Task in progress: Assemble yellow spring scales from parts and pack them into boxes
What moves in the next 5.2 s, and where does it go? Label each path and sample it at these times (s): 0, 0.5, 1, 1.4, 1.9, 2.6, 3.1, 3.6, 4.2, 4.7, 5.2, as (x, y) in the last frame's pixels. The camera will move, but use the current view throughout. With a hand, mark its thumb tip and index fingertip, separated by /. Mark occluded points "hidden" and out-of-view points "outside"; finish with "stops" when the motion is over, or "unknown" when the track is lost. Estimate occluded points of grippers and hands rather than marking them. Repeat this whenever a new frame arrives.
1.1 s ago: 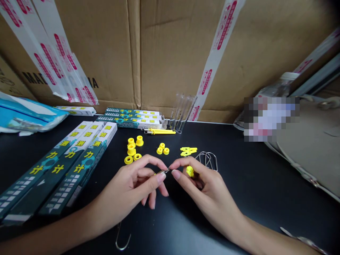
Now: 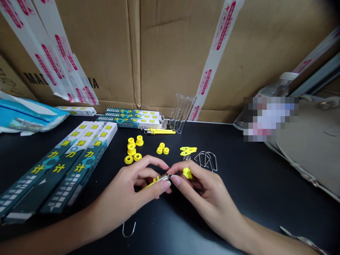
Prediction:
yellow scale rod with spring and metal hook: (155, 181) (162, 176) (162, 176) (160, 177) (161, 176) (156, 178) (154, 181) (151, 185) (152, 184) (154, 185) (165, 178)
left hand: (172, 182)/(168, 172) (166, 175)/(170, 175) (169, 175)/(169, 170) (168, 177)/(168, 174) (165, 175)/(166, 173) (165, 178)/(166, 180) (161, 180)/(166, 177) (164, 183)/(165, 176) (163, 181)/(168, 177) (168, 184)/(170, 187) (169, 183)/(171, 185)
right hand: (173, 178)/(167, 179) (173, 177)/(168, 182) (173, 175)/(170, 177) (174, 175)/(170, 177) (172, 176)/(169, 178) (170, 171)/(169, 182) (168, 178)/(166, 182) (167, 174)/(166, 183) (165, 175)/(168, 186) (168, 176)/(173, 190) (169, 174)/(169, 184)

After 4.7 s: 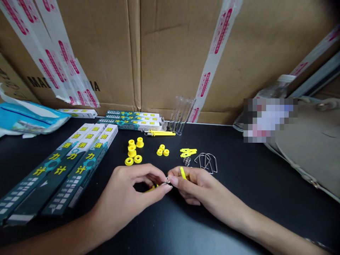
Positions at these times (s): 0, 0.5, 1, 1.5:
yellow scale rod with spring and metal hook: (154, 187) (165, 179) (167, 180) (158, 172)
small yellow plastic slotted hanger piece: (183, 173) (188, 172) (190, 170) (173, 170)
left hand: (168, 186)/(170, 188) (170, 185)/(171, 186) (170, 184)/(173, 187) (164, 175)/(162, 173)
right hand: (168, 178)/(173, 191) (169, 175)/(169, 185) (169, 176)/(166, 177) (175, 172)/(164, 165)

